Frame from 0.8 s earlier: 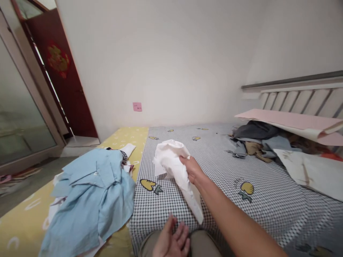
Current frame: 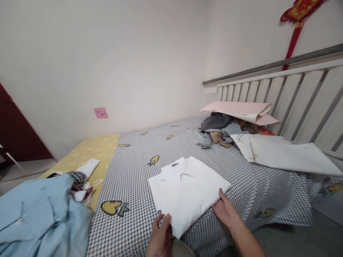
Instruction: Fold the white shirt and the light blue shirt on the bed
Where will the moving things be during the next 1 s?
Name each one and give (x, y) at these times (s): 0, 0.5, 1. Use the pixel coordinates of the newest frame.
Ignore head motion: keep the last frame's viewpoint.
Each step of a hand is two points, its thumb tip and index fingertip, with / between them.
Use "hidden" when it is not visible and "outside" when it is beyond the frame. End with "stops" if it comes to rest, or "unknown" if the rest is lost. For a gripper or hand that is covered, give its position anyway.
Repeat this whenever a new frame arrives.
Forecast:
left hand: (167, 214)/(163, 215) (157, 231)/(168, 234) (170, 219)/(177, 227)
right hand: (217, 189)/(214, 185) (201, 205)/(203, 203) (208, 211)/(206, 212)

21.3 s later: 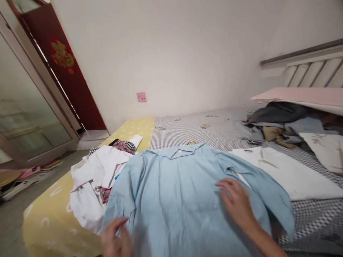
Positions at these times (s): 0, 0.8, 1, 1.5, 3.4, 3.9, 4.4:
light blue shirt: (190, 200) (190, 200) (190, 200) (190, 200) (190, 200) (190, 200) (183, 177)
right hand: (223, 189)/(217, 186) (200, 180)/(198, 172) (200, 180)/(198, 172) (199, 180)/(198, 171) (197, 180)/(196, 173) stops

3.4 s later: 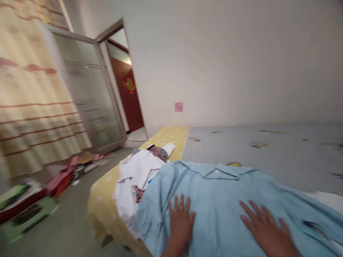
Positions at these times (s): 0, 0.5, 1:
light blue shirt: (220, 211) (220, 211) (220, 203)
left hand: (194, 212)/(191, 199) (198, 177)/(203, 167) (202, 170)/(208, 165)

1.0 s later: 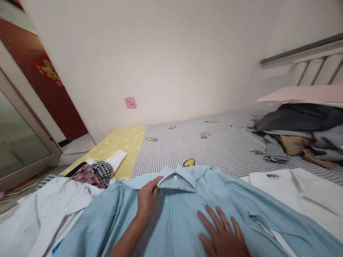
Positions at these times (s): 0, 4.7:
light blue shirt: (180, 218) outside
left hand: (154, 189)/(160, 178) outside
right hand: (202, 233)/(198, 214) outside/(194, 242)

